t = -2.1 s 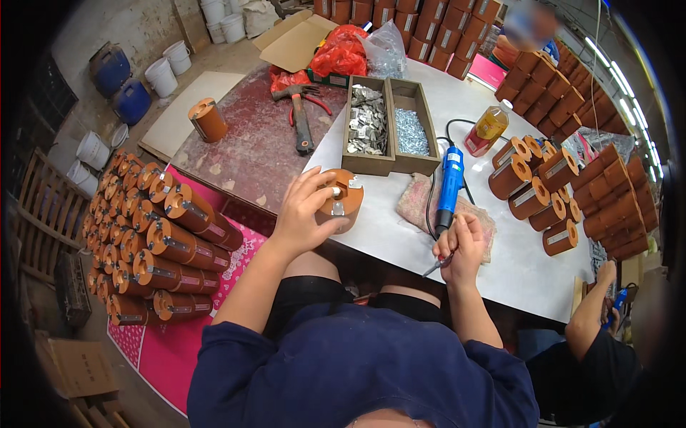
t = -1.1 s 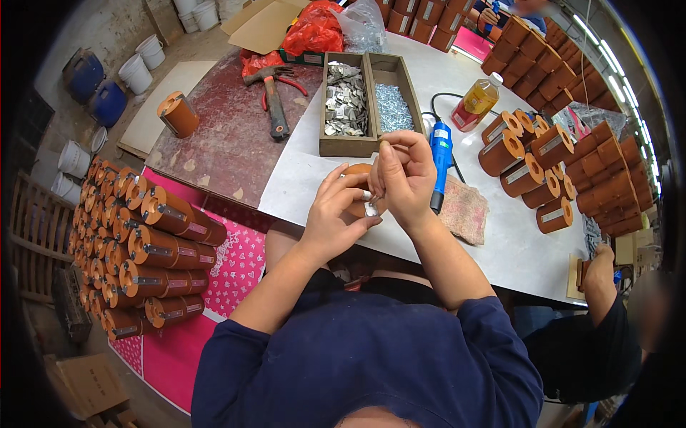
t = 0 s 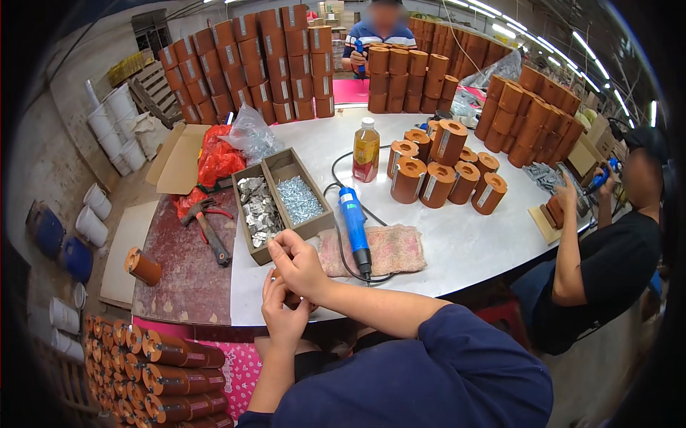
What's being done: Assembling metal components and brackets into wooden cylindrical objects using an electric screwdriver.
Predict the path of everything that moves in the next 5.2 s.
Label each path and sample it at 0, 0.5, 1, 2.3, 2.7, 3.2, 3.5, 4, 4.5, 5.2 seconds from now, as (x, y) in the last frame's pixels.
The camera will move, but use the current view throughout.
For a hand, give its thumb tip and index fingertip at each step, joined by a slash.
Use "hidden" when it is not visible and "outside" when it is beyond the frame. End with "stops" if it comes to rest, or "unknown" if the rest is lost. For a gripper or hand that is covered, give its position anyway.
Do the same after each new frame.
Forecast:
wooden cylinder with brackets: (294, 300) (297, 300) (302, 301) (295, 305) (293, 286) (300, 289) (301, 304) (301, 285) (295, 288) (294, 295)
left hand: (307, 293)/(296, 282) (304, 298)/(296, 285) (302, 287)/(295, 284) (309, 295)/(299, 284) (312, 293)/(300, 286) (308, 292)/(297, 274) (299, 298)/(292, 291) (284, 284)/(281, 280) (290, 297)/(278, 284) (295, 296)/(281, 286)
right hand: (271, 243)/(275, 250) (268, 257)/(270, 262) (265, 265)/(262, 258) (273, 259)/(275, 260) (274, 256)/(274, 261) (274, 264)/(275, 265) (269, 269)/(270, 271) (261, 246)/(266, 243) (267, 244)/(270, 244) (256, 271)/(260, 271)

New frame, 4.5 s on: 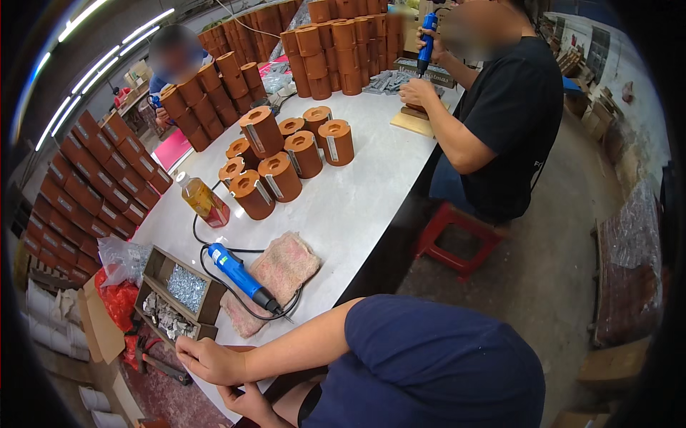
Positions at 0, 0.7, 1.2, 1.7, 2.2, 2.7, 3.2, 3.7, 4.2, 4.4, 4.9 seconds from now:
wooden cylinder with brackets: (240, 364) (244, 372) (237, 363) (243, 366) (228, 364) (224, 360) (234, 362) (237, 363) (231, 362) (232, 352) outside
small red-handled screwdriver: hidden hidden (217, 366) (222, 375) (222, 343) (243, 347) (238, 351) (240, 347) (238, 345) (245, 332) (235, 339)
left hand: (246, 371)/(229, 369) (247, 369)/(230, 370) (254, 361)/(231, 364) (256, 361)/(233, 364) (238, 376)/(224, 372) (235, 358)/(221, 364) (249, 365)/(230, 368) (245, 359)/(207, 350) (250, 361)/(203, 357) (259, 362)/(223, 359) outside
right hand: (182, 357)/(184, 354) (193, 383)/(196, 380) (189, 362)/(181, 353) (183, 363)/(185, 358) (182, 302)/(180, 302) (202, 312)/(200, 310) (197, 319)/(198, 317) (199, 314)/(200, 313) (198, 316)/(198, 314) (199, 304)/(200, 305) (186, 314)/(188, 321)

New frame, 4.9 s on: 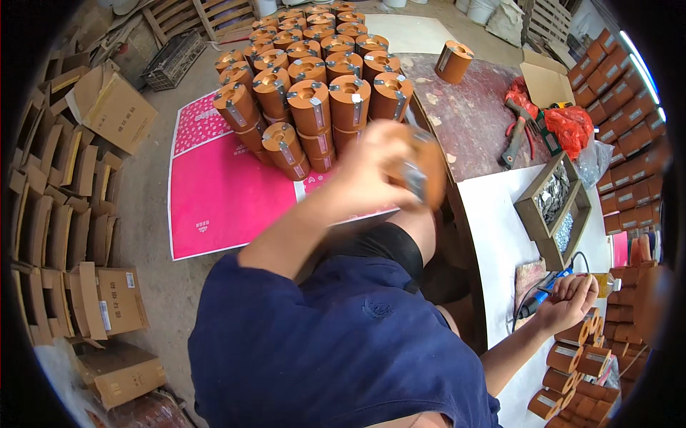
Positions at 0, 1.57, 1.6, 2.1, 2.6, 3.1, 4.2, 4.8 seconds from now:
wooden cylinder with brackets: (416, 171) (268, 123) stops
wooden cylinder with brackets: (453, 62) (446, 64) (446, 63) (512, 112) (518, 262) (522, 270) (540, 274) (533, 275)
small red-handled screwdriver: (549, 293) (541, 321) (539, 327) (544, 320) (523, 328) (501, 317) (540, 318) (544, 331)
left hand: (410, 199)/(407, 161) (458, 66)/(453, 44) (456, 69)/(450, 48) (503, 125)/(514, 111) (508, 245)/(523, 260) (510, 277)/(538, 247) (511, 288)/(519, 276) (517, 271)/(528, 265)
right hand: (589, 279)/(586, 274) (570, 317)/(568, 316) (569, 323)/(568, 322) (573, 315)/(574, 313) (549, 307)/(547, 306) (526, 293)/(532, 289) (543, 328)/(568, 310) (549, 339)/(572, 324)

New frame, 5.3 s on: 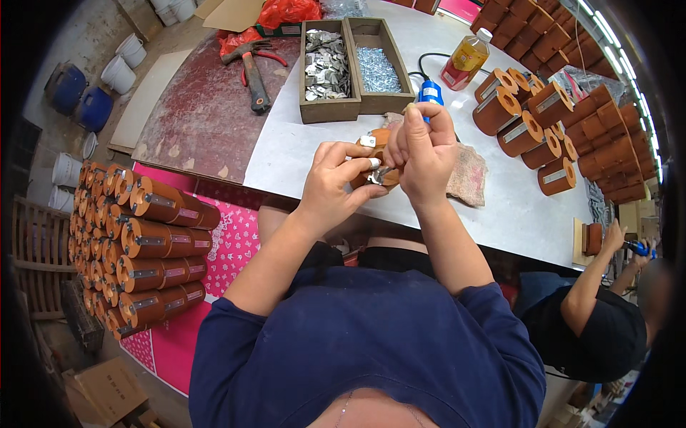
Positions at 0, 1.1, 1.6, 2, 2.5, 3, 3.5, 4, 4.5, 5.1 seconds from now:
wooden cylinder with brackets: (379, 160) (374, 175) (378, 170) (380, 169) (384, 162) (379, 163) (378, 162) (387, 172) (378, 163) (381, 160)
small red-handled screwdriver: (388, 168) hidden (381, 169) (375, 174) (394, 156) (390, 170) (380, 170) hidden hidden hidden
left hand: (380, 189)/(374, 165) (389, 182)/(387, 169) (389, 175)/(384, 166) (390, 184)/(385, 163) (383, 173)/(381, 168) (391, 189)/(380, 166) (391, 190)/(381, 167) (387, 178)/(386, 171) (389, 180)/(381, 174) (398, 192)/(390, 171)
right hand: (416, 110)/(410, 110) (374, 135)/(372, 135) (378, 107)/(383, 109) (394, 108)/(387, 105) (392, 111)/(392, 107) (423, 112)/(417, 113) (405, 114)/(395, 113) (387, 125)/(378, 127) (392, 114)/(395, 118) (405, 120)/(399, 129)

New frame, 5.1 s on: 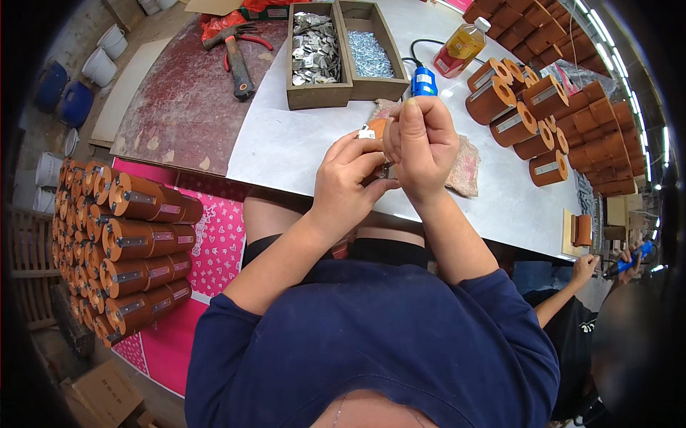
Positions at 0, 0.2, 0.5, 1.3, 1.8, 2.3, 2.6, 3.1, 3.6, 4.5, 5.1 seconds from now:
wooden cylinder with brackets: (377, 150) (376, 149) (380, 152) (328, 141) (335, 146) (356, 149) (381, 154) stops
small red-handled screwdriver: hidden hidden hidden (368, 42) (325, 13) stops
blue electric screwdriver: (424, 85) (424, 85) (424, 85) (424, 85) (424, 85) (427, 104) (443, 111) (639, 206) (616, 204) (551, 223) (559, 221)
left hand: (393, 183)/(386, 160) (393, 182)/(387, 161) (391, 184)/(384, 162) (338, 176)/(325, 151) (336, 182)/(331, 163) (357, 190)/(348, 160) (361, 181)/(347, 128) (477, 168)/(473, 126) (497, 176)/(481, 148) (392, 77)/(382, 67) (323, 77)/(319, 64)
right hand: (408, 107)/(400, 117) (407, 112)/(399, 123) (414, 103)/(407, 120) (372, 21)/(372, 11) outside (414, 110)/(429, 91) (422, 130)/(452, 104) (545, 160)/(539, 126) (528, 177)/(520, 152) (553, 210)/(543, 172) (567, 223)/(562, 181)

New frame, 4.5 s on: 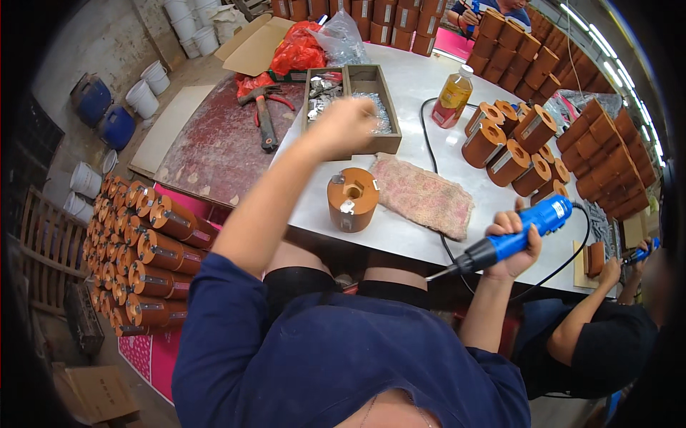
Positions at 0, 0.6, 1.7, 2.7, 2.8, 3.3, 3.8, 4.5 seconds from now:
blue electric screwdriver: (512, 235) (529, 234) hidden (513, 225) (512, 224) hidden hidden (503, 210)
small metal bracket: hidden hidden (358, 133) (373, 186) stops
left hand: (378, 132)/(372, 125) (333, 135)/(331, 124) (351, 138)/(348, 134) (362, 191)/(367, 179) (363, 192)/(368, 181) (361, 194)/(369, 181) (362, 198)/(369, 183) (361, 124)/(365, 113)
right hand: (535, 232)/(522, 197) (549, 241)/(541, 202) unknown

